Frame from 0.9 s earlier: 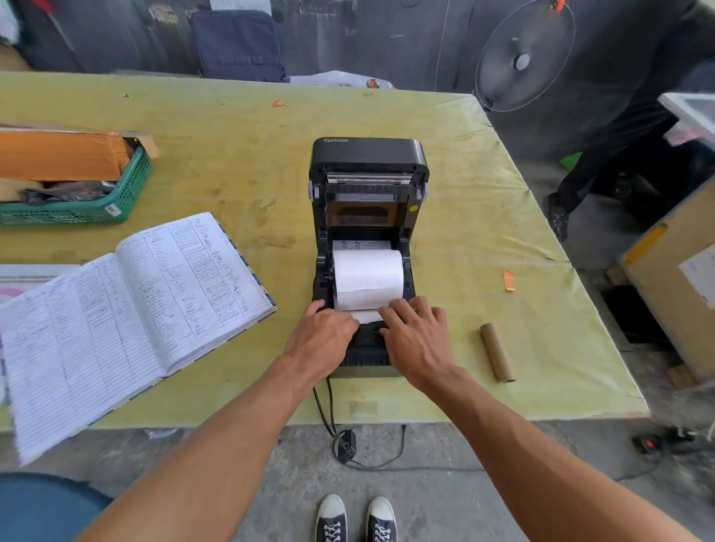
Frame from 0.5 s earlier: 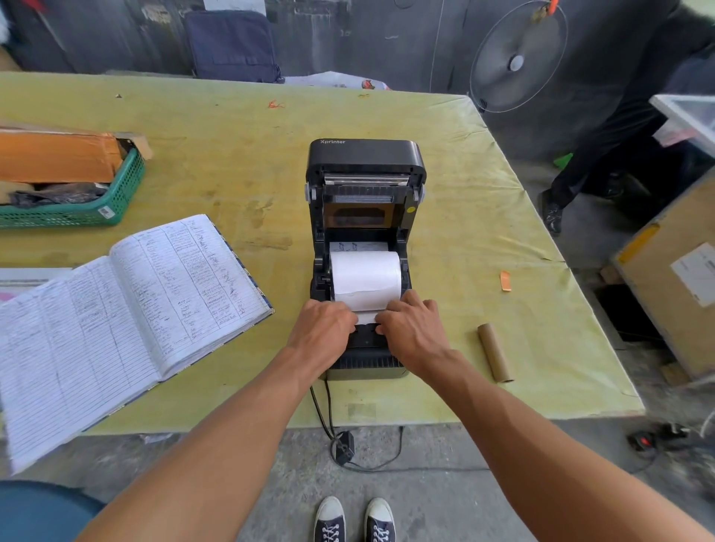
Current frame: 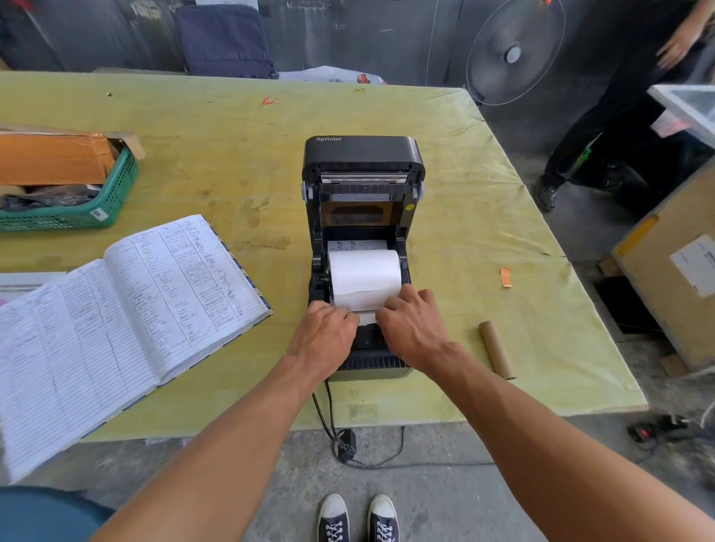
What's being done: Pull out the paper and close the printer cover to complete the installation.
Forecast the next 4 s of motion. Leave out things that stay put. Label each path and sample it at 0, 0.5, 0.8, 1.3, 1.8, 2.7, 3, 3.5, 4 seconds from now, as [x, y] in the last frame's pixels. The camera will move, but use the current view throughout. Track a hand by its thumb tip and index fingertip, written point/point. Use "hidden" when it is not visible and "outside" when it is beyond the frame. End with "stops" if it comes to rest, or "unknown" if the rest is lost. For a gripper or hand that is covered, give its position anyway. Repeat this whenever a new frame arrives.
white label paper roll: [364, 280] [367, 280] [367, 284] [367, 289] [366, 292] stops
left hand: [336, 329]/[343, 339] [337, 337]/[344, 342] [332, 341]/[343, 346] [328, 370]/[346, 367] [332, 384]/[354, 359] [330, 404]/[350, 359] [338, 401]/[342, 385] [347, 369]/[349, 359] [330, 365]/[341, 361]
right hand: [388, 319]/[388, 326] [389, 339]/[393, 336] [386, 339]/[391, 340] [385, 360]/[392, 354] [388, 387]/[389, 361] [406, 404]/[386, 358] [429, 371]/[390, 350] [384, 365]/[387, 353] [396, 389]/[397, 371]

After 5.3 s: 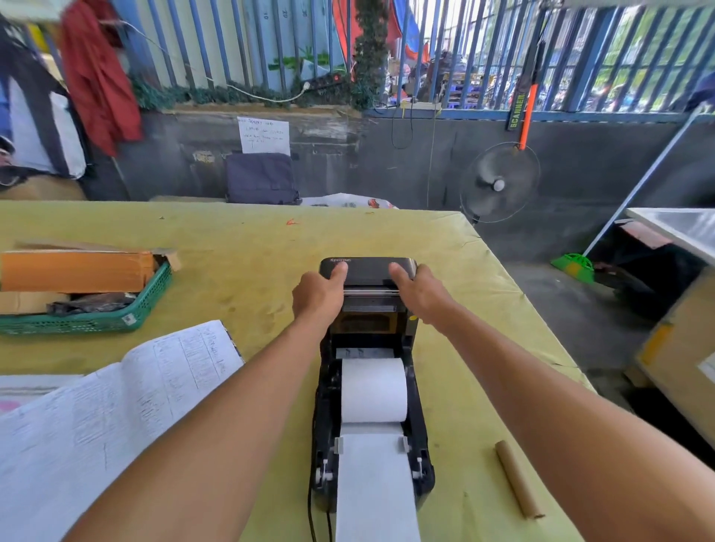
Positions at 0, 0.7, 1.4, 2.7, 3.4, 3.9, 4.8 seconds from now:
black label printer cover: [368, 293] [373, 320] [372, 399] [373, 419] stops
left hand: [338, 262]/[329, 291] [340, 312]/[328, 335] [320, 421]/[313, 469] [324, 460]/[311, 483] [327, 458]/[304, 447] [324, 458]/[310, 483] [326, 460]/[325, 466]
right hand: [394, 262]/[413, 272] [408, 313]/[422, 316] [426, 411]/[432, 451] [424, 456]/[424, 477] [422, 456]/[423, 475] [422, 455]/[425, 477] [423, 460]/[424, 483]

